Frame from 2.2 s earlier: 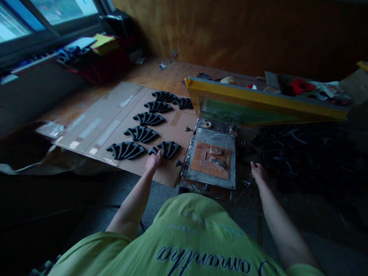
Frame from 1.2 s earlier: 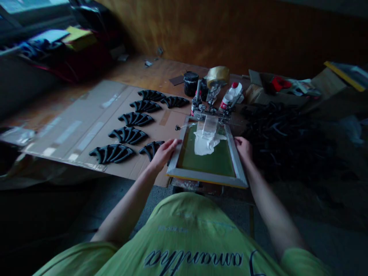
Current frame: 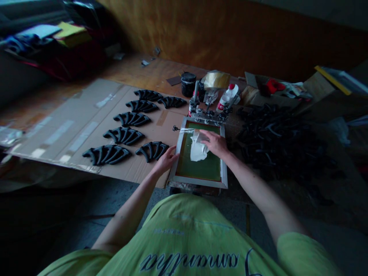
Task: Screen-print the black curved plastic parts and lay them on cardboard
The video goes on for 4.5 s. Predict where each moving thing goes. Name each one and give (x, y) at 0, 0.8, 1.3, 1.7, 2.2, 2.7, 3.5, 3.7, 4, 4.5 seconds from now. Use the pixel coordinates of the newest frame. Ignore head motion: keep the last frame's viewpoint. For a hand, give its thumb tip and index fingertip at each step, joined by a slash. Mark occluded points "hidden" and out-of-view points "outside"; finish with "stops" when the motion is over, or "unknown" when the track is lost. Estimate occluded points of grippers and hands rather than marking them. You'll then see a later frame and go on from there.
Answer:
screen-printing frame with yellow edge: (200, 153) (239, 106) (239, 106) (239, 106) (239, 106) (239, 106) (239, 106) (232, 123) (222, 113) (218, 105)
ink-covered squeegee: (201, 137) hidden hidden hidden hidden hidden (214, 97) (214, 97) (214, 97) (210, 117)
nested bunch of black curved parts: (154, 151) (154, 151) (154, 151) (154, 151) (147, 150) (153, 131) (164, 116) stops
black curved plastic part: hidden (199, 148) (139, 159) (136, 158) (135, 158) (140, 142) hidden hidden hidden hidden
black curved plastic part: hidden hidden (237, 148) (242, 153) (240, 154) (239, 154) (237, 155) (211, 145) (205, 147) (201, 153)
left hand: (180, 155)/(177, 148) (192, 140)/(195, 148) (149, 155)/(152, 162) (144, 155)/(143, 162) (164, 155)/(156, 151) (166, 141)/(160, 138) unknown
right hand: (202, 143)/(200, 134) (203, 152)/(205, 154) (237, 150)/(235, 147) (242, 155)/(243, 150) (236, 155)/(240, 147) (236, 156)/(240, 157) (237, 161)/(236, 162) (218, 154)/(216, 152) (209, 153)/(203, 148) (195, 160)/(192, 150)

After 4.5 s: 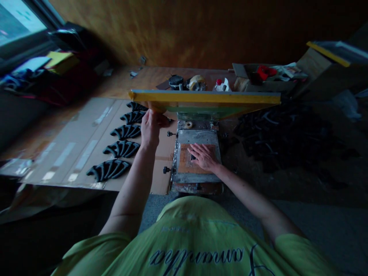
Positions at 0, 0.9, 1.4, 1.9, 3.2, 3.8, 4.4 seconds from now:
screen-printing frame with yellow edge: (204, 104) (197, 153) (198, 154) (206, 127) (220, 100) (199, 154) (197, 153)
ink-covered squeegee: (196, 119) (196, 155) (199, 159) (196, 111) (196, 111) (196, 111) (197, 161)
black curved plastic part: (194, 156) hidden hidden (150, 159) stops
left hand: (151, 105)/(163, 113) (176, 156)/(173, 150) (176, 156)/(173, 150) (154, 119)/(166, 122) (158, 132)/(160, 137) (170, 153)/(172, 151) (176, 159)/(175, 154)
right hand: (192, 162)/(188, 153) (201, 154)/(199, 156) (197, 159)/(196, 157) (218, 134)/(220, 135) (210, 155)/(202, 150) (221, 135)/(220, 132) (202, 160)/(199, 162)

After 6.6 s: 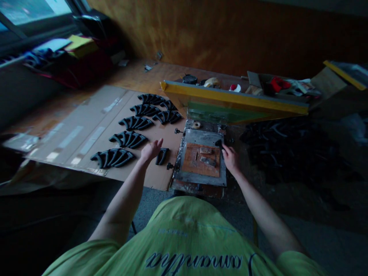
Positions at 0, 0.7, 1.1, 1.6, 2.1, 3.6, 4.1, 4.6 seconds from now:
screen-printing frame with yellow edge: (227, 105) (204, 155) (201, 153) (201, 154) (211, 141) (228, 107) stops
ink-covered squeegee: hidden (205, 135) (202, 156) (203, 162) (210, 122) stops
black curved plastic part: (220, 144) hidden hidden hidden hidden hidden (152, 152) (156, 149)
black curved plastic part: hidden hidden hidden hidden hidden hidden (279, 169) (254, 166)
left hand: (162, 140)/(160, 145) (181, 152)/(180, 145) (181, 155)/(180, 150) (182, 154)/(180, 150) (167, 121)/(179, 126) unknown
right hand: (224, 151)/(221, 145) (229, 136)/(229, 130) (207, 159)/(201, 159) (204, 162)/(200, 161) (233, 130)/(233, 130) (290, 167)/(303, 170) (274, 167)/(281, 167) (252, 166)/(255, 163)

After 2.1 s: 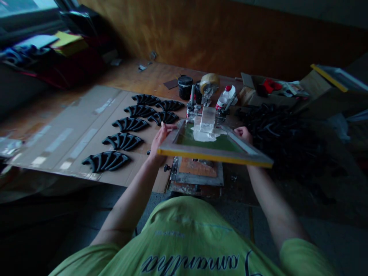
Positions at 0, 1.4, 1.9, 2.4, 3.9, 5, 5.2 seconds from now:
screen-printing frame with yellow edge: (208, 142) (224, 109) (224, 109) (224, 109) (204, 154) (199, 155) (203, 156)
ink-covered squeegee: (208, 120) (208, 120) (208, 120) (208, 120) (208, 120) (203, 159) (204, 131)
black curved plastic part: hidden hidden (274, 166) (251, 165) hidden hidden hidden
right hand: (229, 131)/(229, 130) (283, 164)/(294, 167) (268, 165)/(275, 165) (247, 165)/(251, 162) (232, 142)/(228, 140) (198, 162)/(198, 160) (211, 127)/(212, 119)

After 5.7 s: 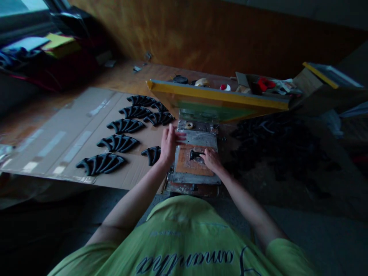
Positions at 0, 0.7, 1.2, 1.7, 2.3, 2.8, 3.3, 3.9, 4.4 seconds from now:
screen-printing frame with yellow edge: (214, 102) (214, 102) (214, 102) (199, 153) (193, 155) (194, 156) (211, 116) (216, 104) (216, 104)
ink-covered squeegee: hidden hidden hidden (199, 127) (196, 162) (196, 150) (203, 102) stops
black curved plastic part: (196, 156) (139, 159) stops
black curved plastic part: hidden (235, 153) (195, 156) hidden hidden hidden (198, 156) (171, 162) (134, 163)
left hand: (175, 128)/(182, 131) (145, 158)/(146, 167) (156, 130)/(159, 135) (166, 140)/(174, 142) (175, 156)/(173, 152) (175, 155)/(173, 151) (158, 109)/(172, 111) (170, 155)/(174, 160) (142, 160)/(144, 169)
right hand: (200, 156)/(203, 156) (234, 152)/(237, 155) (199, 157)/(193, 153) (223, 138)/(220, 138) (201, 161)/(198, 163) (195, 155)/(193, 151) (214, 140)/(217, 143) (209, 154)/(205, 153) (230, 153)/(229, 150)

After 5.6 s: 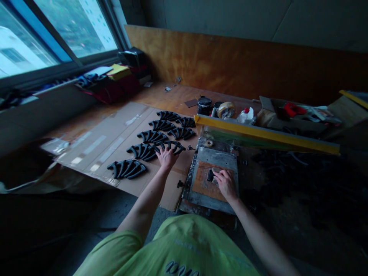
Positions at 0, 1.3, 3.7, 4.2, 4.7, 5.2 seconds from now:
screen-printing frame with yellow edge: (259, 138) (226, 174) (234, 126) (234, 126) (219, 177) (213, 174)
ink-covered squeegee: (227, 150) (227, 150) (227, 150) (227, 150) (227, 150) (220, 179)
black curved plastic part: (180, 148) (189, 149) stops
black curved plastic part: (174, 147) (183, 148) stops
black curved plastic part: (167, 146) (177, 148) stops
black curved plastic part: (156, 150) (168, 148) stops
black curved plastic part: (212, 176) hidden hidden (176, 172) stops
black curved plastic part: hidden hidden (258, 193) (219, 179) hidden hidden
left hand: (178, 154)/(174, 152) (196, 152)/(198, 155) unknown
right hand: (216, 177)/(212, 172) (248, 162)/(244, 158) (263, 191)/(255, 189) (224, 180)/(217, 175) (243, 168)/(240, 166) (221, 179)/(218, 181)

